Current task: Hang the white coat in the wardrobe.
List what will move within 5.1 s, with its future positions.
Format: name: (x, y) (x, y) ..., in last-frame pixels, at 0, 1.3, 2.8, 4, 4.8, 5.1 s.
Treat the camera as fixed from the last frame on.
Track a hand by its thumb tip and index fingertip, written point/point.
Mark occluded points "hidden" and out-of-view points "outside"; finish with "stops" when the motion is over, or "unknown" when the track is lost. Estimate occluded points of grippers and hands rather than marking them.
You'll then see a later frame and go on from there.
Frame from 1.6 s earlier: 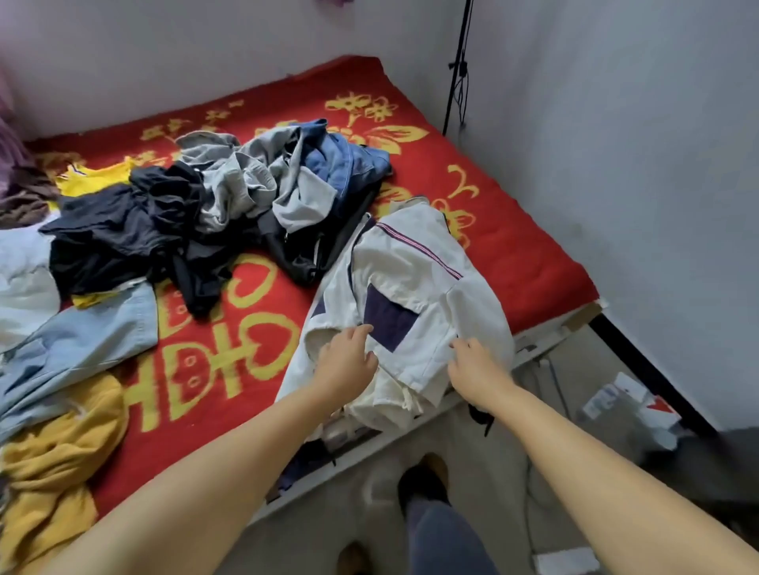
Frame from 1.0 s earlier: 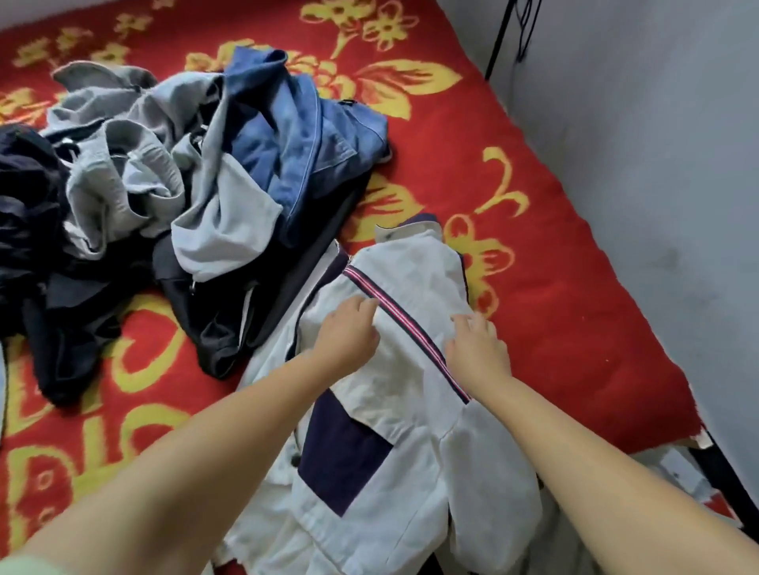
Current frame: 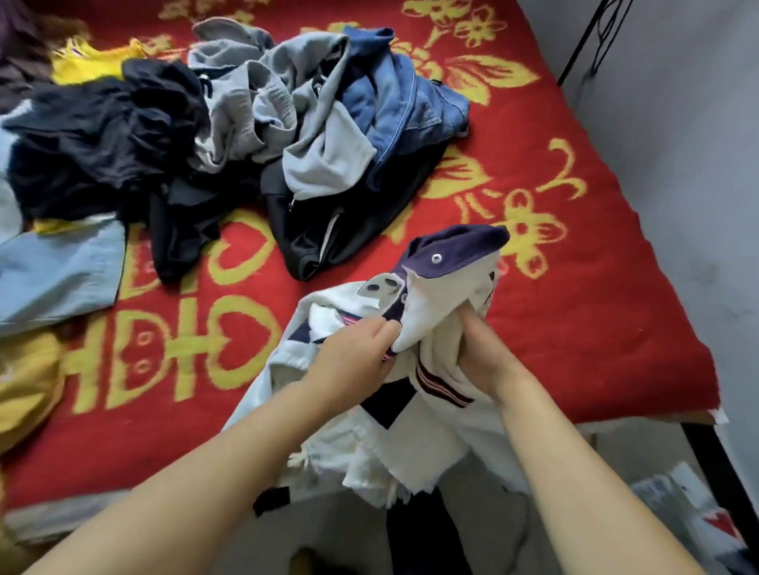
white coat with navy collar: (397, 368) outside hidden hidden hidden hidden
left hand: (392, 352)/(387, 343) outside unknown

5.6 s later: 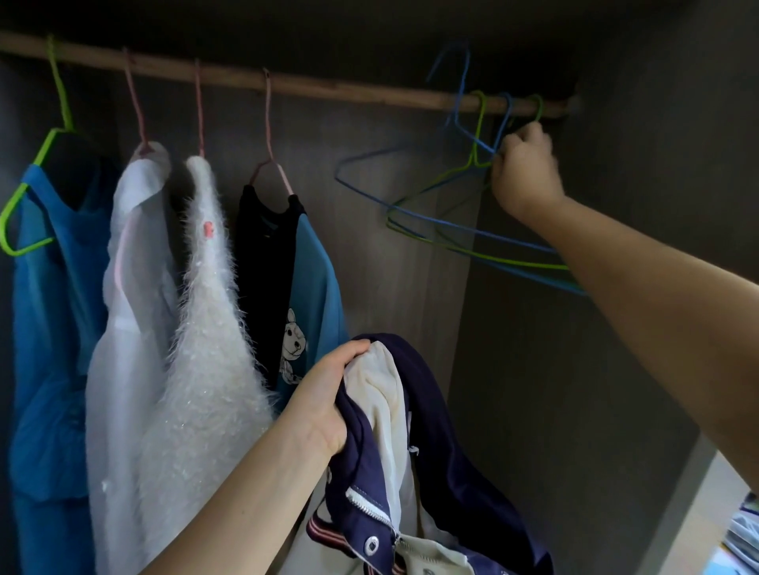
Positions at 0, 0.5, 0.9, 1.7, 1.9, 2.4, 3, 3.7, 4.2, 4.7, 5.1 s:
white coat with navy collar: (403, 486) (391, 532) outside outside outside outside (519, 545) (396, 322) (354, 310) (302, 326) (264, 392)
blue wire hanger: (451, 178) (416, 266) (454, 443) outside outside hidden (416, 382) (283, 97) (259, 113) (206, 108) (163, 111)
blue and black sweatshirt: (291, 296) (291, 296) (291, 296) (291, 296) (291, 296) (291, 296) (291, 296) (291, 296) (169, 299) (54, 302) (40, 392)
fluffy white sweater: (208, 379) (208, 379) (208, 379) (208, 379) (208, 379) (208, 379) (208, 379) (208, 379) (86, 286) outside outside
left hand: (377, 344)/(390, 359) (364, 366)/(372, 383) (361, 435)/(363, 454) (439, 560)/outside outside outside (387, 323)/(399, 323) (258, 156)/(240, 108) unknown
right hand: (502, 155)/(507, 152) (468, 287)/(463, 285) (554, 400)/(501, 415) outside outside outside (456, 328)/(468, 398) (321, 121)/(304, 129) (275, 145)/(271, 153) (222, 130)/(229, 149) (280, 146)/(294, 160)

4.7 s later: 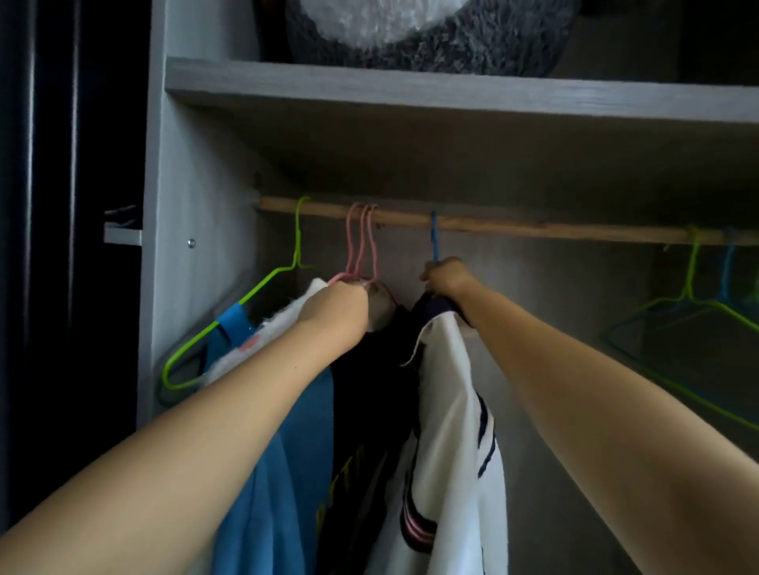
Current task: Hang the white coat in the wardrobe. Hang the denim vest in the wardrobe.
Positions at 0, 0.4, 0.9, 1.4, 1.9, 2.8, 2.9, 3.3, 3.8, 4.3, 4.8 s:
white coat with navy collar: (448, 451) (425, 559) stops
blue wire hanger: (435, 255) (425, 266) stops
blue and black sweatshirt: (308, 451) (307, 571) stops
fluffy white sweater: (261, 344) outside stops
left hand: (348, 304)/(353, 297) (507, 285)/(516, 284) outside unknown
right hand: (425, 266)/(424, 280) (516, 292)/(515, 300) outside unknown

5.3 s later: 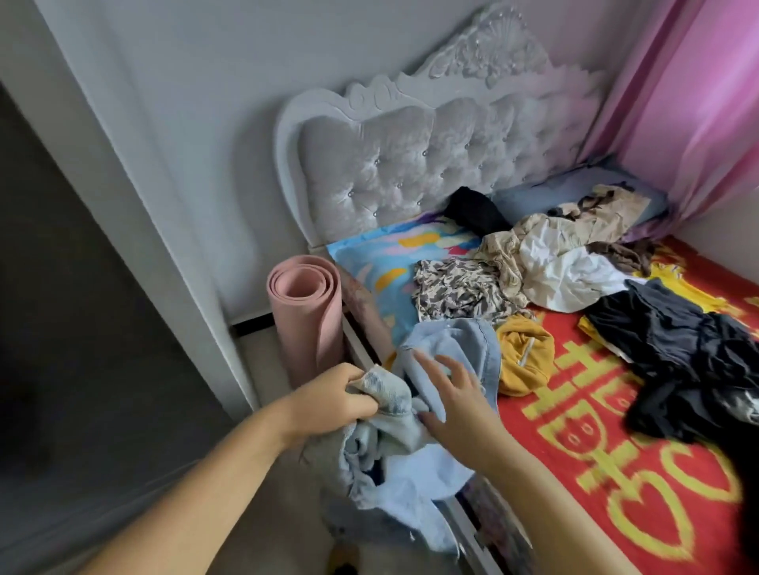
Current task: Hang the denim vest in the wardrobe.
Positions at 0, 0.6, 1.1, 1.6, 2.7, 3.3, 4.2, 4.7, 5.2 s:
light blue denim vest: (409, 433) outside outside outside outside outside outside outside outside
left hand: (370, 410)/(357, 405) outside/(65, 558) outside outside outside outside outside outside outside
right hand: (423, 405)/(416, 355) (181, 408)/(203, 382) outside outside outside outside outside (147, 371)/(145, 364) outside

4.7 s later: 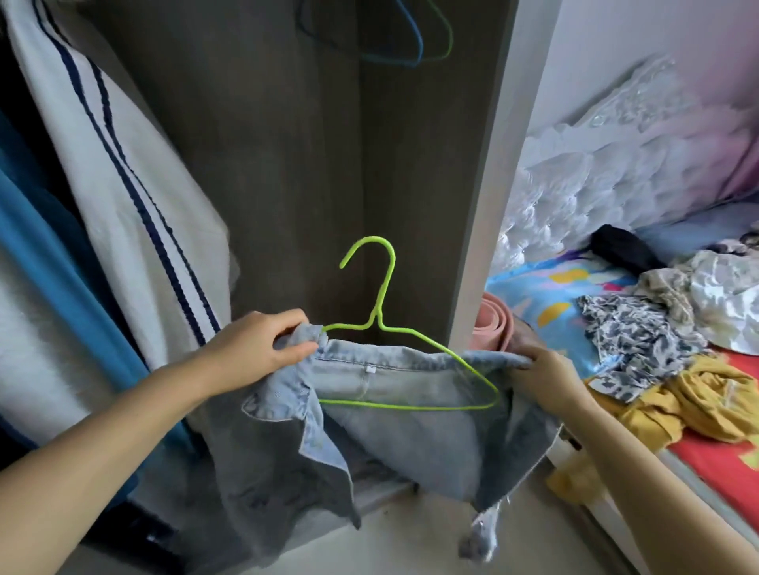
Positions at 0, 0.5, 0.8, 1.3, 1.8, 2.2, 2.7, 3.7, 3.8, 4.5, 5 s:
light blue denim vest: (379, 427) (370, 417) (339, 393) (326, 341) (312, 198) (260, 104) (190, 72) (226, 166) stops
lime green wire hanger: (379, 356) (382, 312) (344, 267) (365, 176) (299, 27) outside outside outside stops
left hand: (316, 346)/(294, 342) (325, 326)/(307, 324) (283, 276)/(267, 277) (261, 204)/(258, 168) (275, 93)/(278, 41) (174, 66)/(170, 53) (139, 10)/outside (315, 181)/(317, 156) (383, 225)/(392, 208) (745, 416)/(741, 415) (723, 409)/(718, 408)
right hand: (510, 373)/(503, 368) (434, 342)/(463, 297) (388, 342)/(396, 260) (466, 151)/(469, 186) (302, 14)/(334, 91) outside outside (344, 186)/(340, 181) (406, 234)/(398, 239) outside outside

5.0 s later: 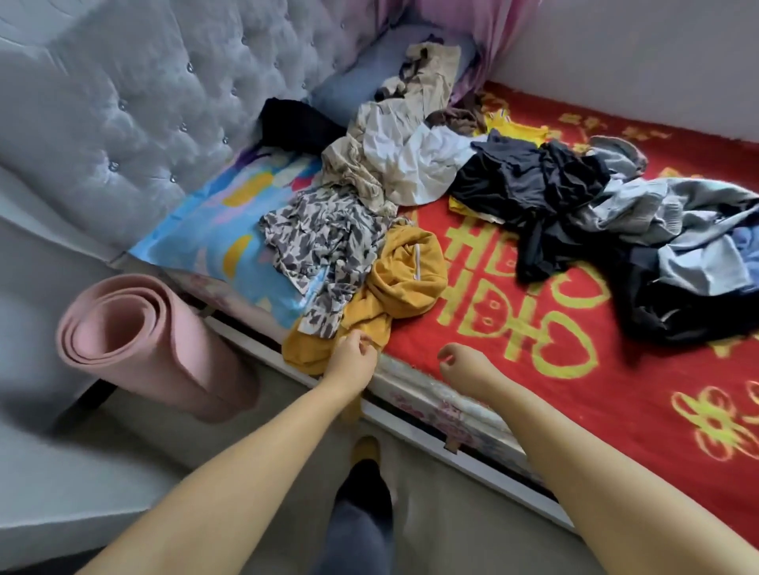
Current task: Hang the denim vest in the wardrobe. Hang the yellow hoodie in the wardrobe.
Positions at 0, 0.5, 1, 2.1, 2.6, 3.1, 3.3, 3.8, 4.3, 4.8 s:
yellow hoodie: (385, 290) (385, 290) (394, 290) (607, 536) outside hidden hidden hidden hidden hidden
left hand: (369, 343)/(370, 338) (370, 323)/(357, 299) (370, 329)/(379, 316) (464, 392)/(460, 408) outside unknown
right hand: (444, 360)/(438, 353) (394, 302)/(403, 280) (414, 311)/(416, 316) outside/(709, 522) unknown

